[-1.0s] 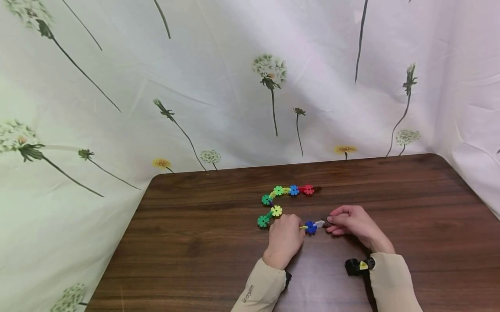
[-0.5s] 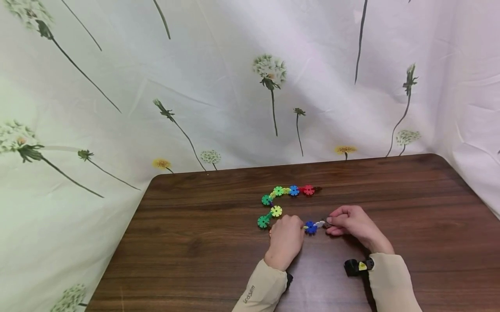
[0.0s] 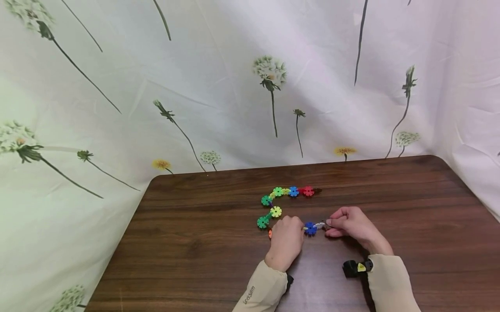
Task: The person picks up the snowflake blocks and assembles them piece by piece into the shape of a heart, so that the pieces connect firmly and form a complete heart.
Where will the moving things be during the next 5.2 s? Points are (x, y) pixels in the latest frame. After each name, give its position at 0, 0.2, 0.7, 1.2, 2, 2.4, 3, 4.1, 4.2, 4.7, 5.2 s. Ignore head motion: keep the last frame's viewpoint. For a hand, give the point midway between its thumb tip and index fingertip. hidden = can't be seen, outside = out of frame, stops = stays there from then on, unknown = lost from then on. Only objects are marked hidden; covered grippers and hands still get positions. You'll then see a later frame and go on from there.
heart-shaped chain of colorful snowflake blocks: (276, 211) (276, 211) (276, 212) (275, 212) (272, 207) (271, 204) (278, 195) (290, 193) stops
left hand: (292, 231) (291, 231) (290, 232) (288, 232) (280, 230) (279, 227) (272, 225) (267, 214) (267, 211) (273, 238) (277, 240)
right hand: (319, 221) (318, 221) (317, 221) (315, 221) (302, 186) (296, 192) (299, 209) (299, 223) (299, 223) stops

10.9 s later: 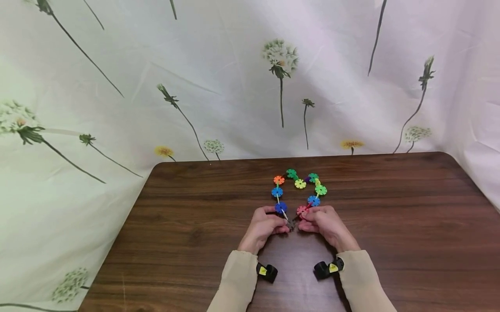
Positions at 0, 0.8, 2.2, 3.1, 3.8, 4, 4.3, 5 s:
left hand: (272, 215) (274, 217) (267, 190) (272, 192) (271, 196) stops
right hand: (291, 215) (293, 215) (295, 220) (280, 217) (278, 223) (279, 223) (280, 221) (278, 218)

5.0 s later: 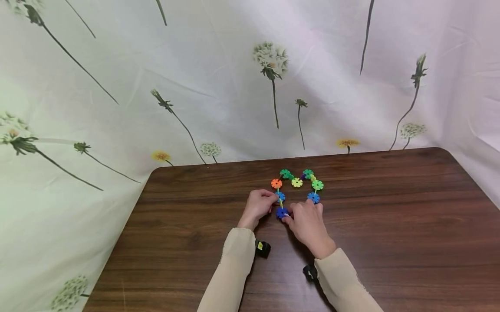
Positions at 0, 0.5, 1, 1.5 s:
right hand: (276, 217) (275, 218) (279, 209) (322, 193)

